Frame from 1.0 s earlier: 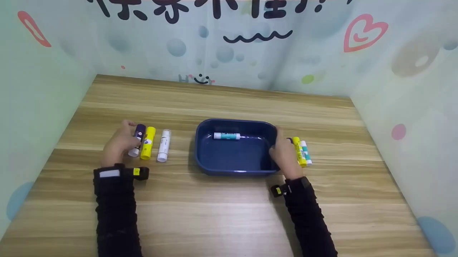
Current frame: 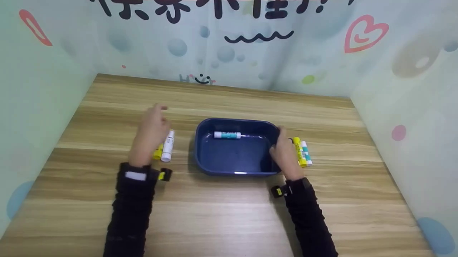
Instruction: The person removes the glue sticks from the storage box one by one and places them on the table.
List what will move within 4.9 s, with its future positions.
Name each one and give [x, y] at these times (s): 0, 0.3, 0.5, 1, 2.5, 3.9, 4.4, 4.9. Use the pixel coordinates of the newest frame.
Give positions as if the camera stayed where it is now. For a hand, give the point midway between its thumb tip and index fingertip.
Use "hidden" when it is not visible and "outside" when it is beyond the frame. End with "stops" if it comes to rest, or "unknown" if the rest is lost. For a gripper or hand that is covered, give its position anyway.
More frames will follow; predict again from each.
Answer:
teal and white glue stick: [228, 135] [228, 135] [229, 138] [230, 146] [202, 133] [158, 141] stops
left hand: [167, 110] [219, 131] [223, 135] [220, 141] [202, 112] [151, 125] [154, 124] [178, 131]
right hand: [276, 132] [276, 132] [275, 133] [276, 133] [275, 133] [277, 134] [281, 145] [284, 158]

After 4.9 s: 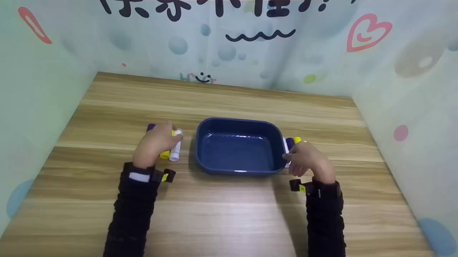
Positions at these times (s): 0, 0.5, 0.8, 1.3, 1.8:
dark blue storage box: [240, 146] [240, 147] [240, 145] [239, 134] [238, 120]
left hand: [178, 130] [194, 154] [194, 153] [196, 137] [199, 123]
right hand: [285, 157] [285, 157] [284, 156] [279, 142] unknown

